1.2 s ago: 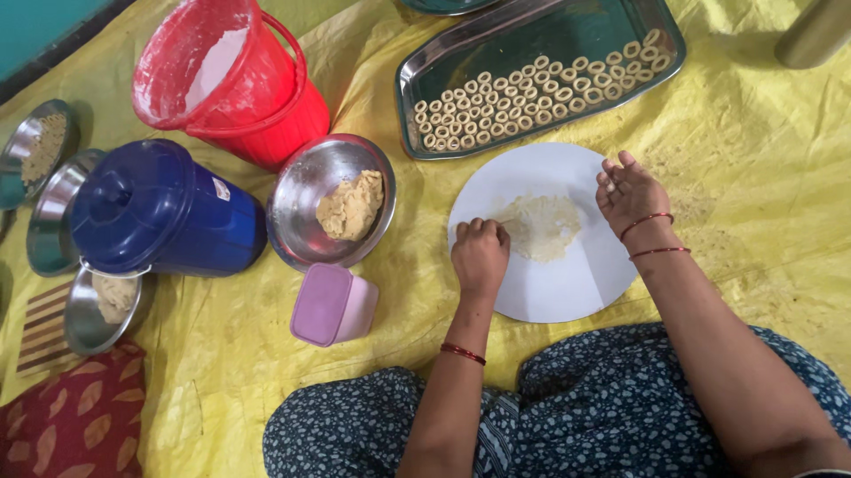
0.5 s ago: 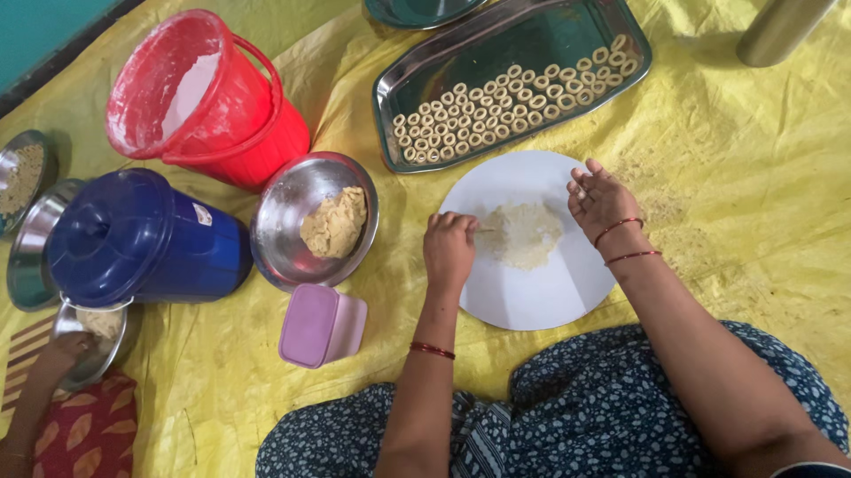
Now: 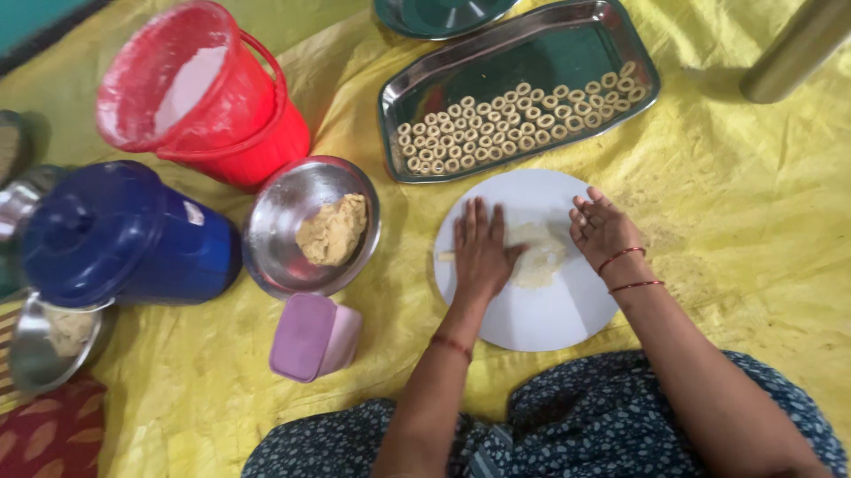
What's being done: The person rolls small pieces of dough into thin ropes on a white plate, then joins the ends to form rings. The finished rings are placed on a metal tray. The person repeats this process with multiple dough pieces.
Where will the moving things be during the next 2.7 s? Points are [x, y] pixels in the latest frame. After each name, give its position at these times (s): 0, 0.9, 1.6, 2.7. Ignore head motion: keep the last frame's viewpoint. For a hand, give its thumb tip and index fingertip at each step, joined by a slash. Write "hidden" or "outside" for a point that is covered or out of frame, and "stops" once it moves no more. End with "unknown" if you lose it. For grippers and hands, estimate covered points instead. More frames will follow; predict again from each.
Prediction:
small piece of dough: [476, 252] [477, 240] [478, 228] [492, 240]
left hand: [528, 244]/[496, 204] [529, 218]/[492, 184] [531, 201]/[491, 163] [553, 225]/[512, 184]

